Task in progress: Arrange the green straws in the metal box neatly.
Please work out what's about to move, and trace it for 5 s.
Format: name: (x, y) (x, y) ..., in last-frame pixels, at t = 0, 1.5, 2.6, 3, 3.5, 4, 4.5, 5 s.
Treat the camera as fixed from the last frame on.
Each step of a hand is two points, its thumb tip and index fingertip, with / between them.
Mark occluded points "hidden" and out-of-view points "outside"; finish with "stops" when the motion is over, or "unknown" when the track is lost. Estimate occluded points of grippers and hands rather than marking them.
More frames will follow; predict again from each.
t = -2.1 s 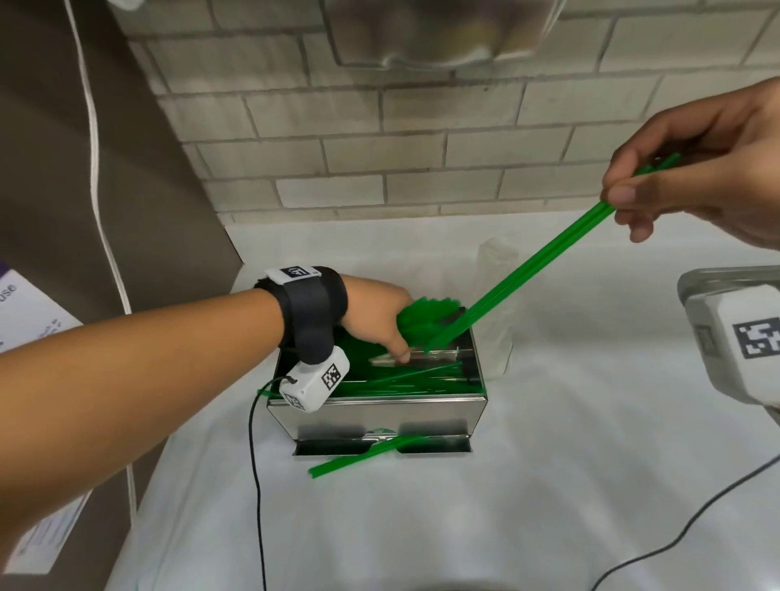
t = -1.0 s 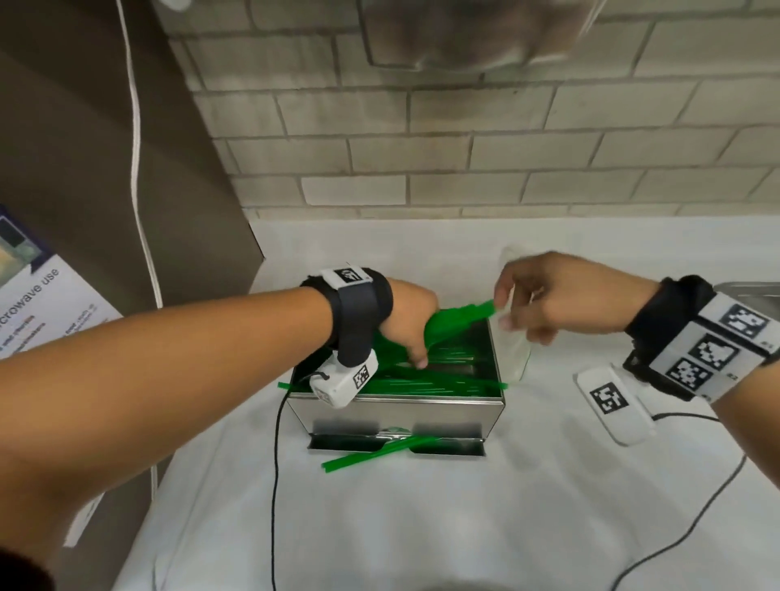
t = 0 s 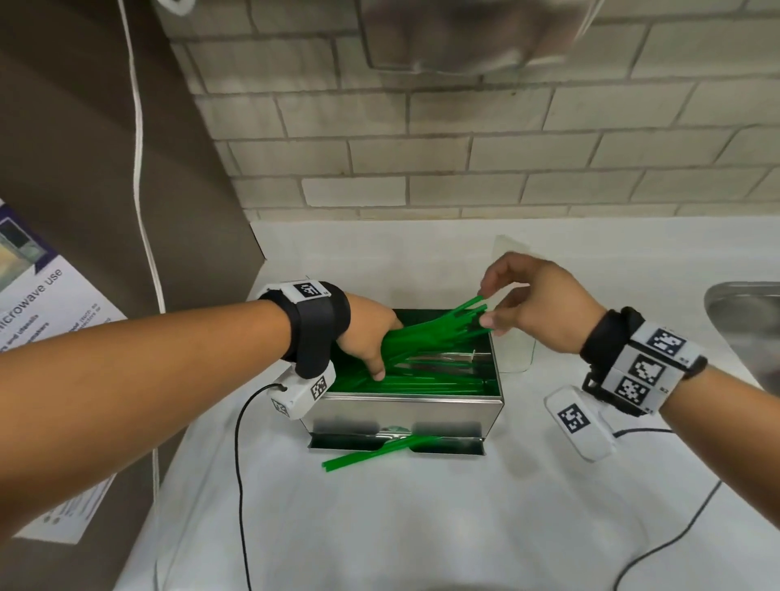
bundle of green straws: (417, 338) (425, 337) (391, 365) (386, 364) (369, 367) stops
pair of green straws: (381, 452) (381, 452) (381, 452) (381, 452) (381, 452) (381, 452) (381, 452) (368, 480)
single green straw: (392, 386) (392, 386) hidden hidden (366, 333) hidden hidden hidden
left hand: (387, 381)/(392, 348) (420, 372)/(414, 353) (364, 375)/(364, 381) (352, 371)/(346, 388) (342, 339)/(350, 327) (408, 495)/(404, 495) (387, 506)/(394, 439) (369, 497)/(374, 493)
right hand: (483, 324)/(484, 295) (471, 349)/(480, 346) (423, 355)/(422, 357) (425, 375)/(429, 376) (419, 356)/(395, 359) (412, 365)/(391, 365) (409, 367)/(390, 368) (416, 380)/(405, 372)

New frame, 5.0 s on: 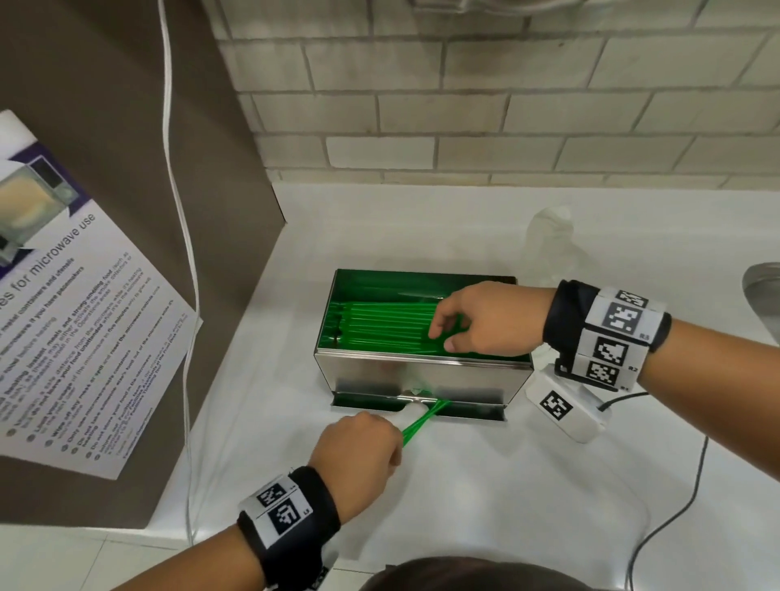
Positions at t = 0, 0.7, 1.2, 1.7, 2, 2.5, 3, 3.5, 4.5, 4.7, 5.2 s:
bundle of green straws: (400, 329) (400, 329) (424, 324) (418, 321) stops
pair of green straws: (417, 425) (407, 282) hidden hidden hidden hidden hidden hidden hidden hidden hidden
left hand: (391, 454)/(395, 452) (332, 285)/(384, 259) (396, 318)/(398, 315) (378, 340)/(389, 348) (389, 320)/(375, 325) (342, 345)/(340, 339) (381, 332)/(356, 334) (361, 340)/(351, 352) (386, 336)/(377, 327) (385, 341)/(386, 343) (377, 326)/(355, 331)
right hand: (443, 343)/(431, 336) (496, 274)/(467, 281) (456, 339)/(453, 334) (456, 343)/(441, 333) (457, 344)/(452, 353) (464, 349)/(463, 350) (457, 336)/(474, 339) (464, 346)/(448, 364) (453, 347)/(459, 334) (455, 345)/(451, 343) (455, 332)/(471, 333)

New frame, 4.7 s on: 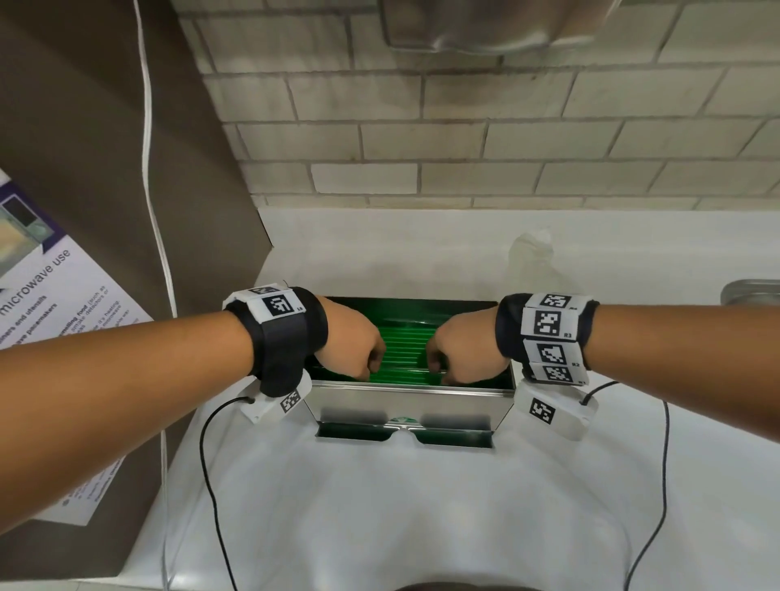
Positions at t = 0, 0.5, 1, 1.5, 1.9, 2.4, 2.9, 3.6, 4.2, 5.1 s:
left hand: (369, 369)/(371, 370) (361, 354)/(340, 359) (368, 359)/(350, 354) (366, 358)/(349, 359) (367, 374)/(375, 369) (366, 372)/(368, 379) (357, 363)/(331, 368) (357, 367)/(335, 369) (387, 368)/(340, 380) (371, 358)/(341, 360)
right hand: (440, 372)/(437, 369) (440, 358)/(456, 358) (445, 360)/(465, 357) (438, 369)/(447, 367) (437, 373)/(441, 363) (444, 370)/(454, 374) (434, 344)/(446, 352) (439, 366)/(453, 363) (435, 372)/(431, 380) (448, 350)/(471, 350)

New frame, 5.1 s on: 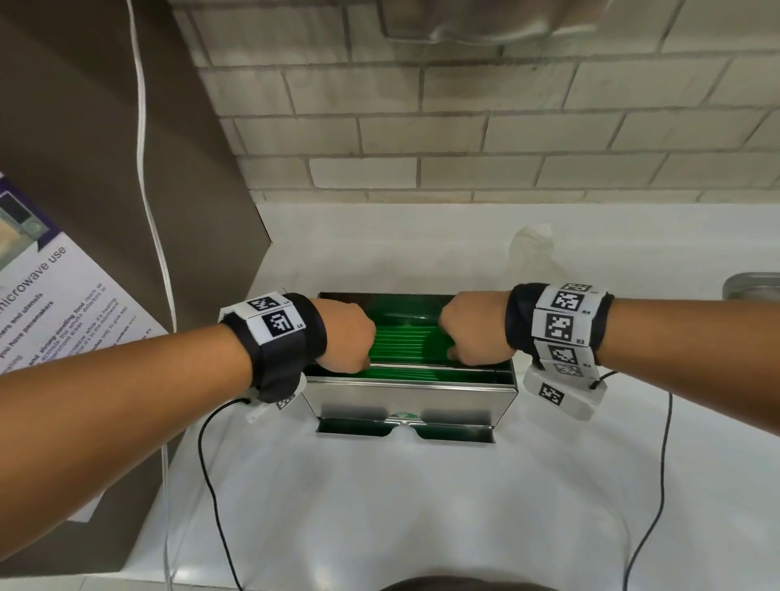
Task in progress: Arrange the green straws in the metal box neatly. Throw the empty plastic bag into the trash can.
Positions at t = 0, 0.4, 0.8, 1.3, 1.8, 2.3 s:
bundle of green straws: (408, 344) (407, 345) (425, 348) stops
clear empty plastic bag: (534, 261) (534, 261) (534, 261) (534, 261) (520, 296) (746, 494)
left hand: (371, 353)/(340, 356) (367, 347)/(339, 351) (366, 320)/(339, 330) (406, 299)/(410, 271) (511, 307)/(527, 299) (640, 548)/(644, 491)
right hand: (449, 345)/(472, 346) (447, 351)/(475, 355) (488, 251)/(475, 249) (570, 299)/(544, 280) (496, 306)/(500, 242) (740, 538)/(738, 478)

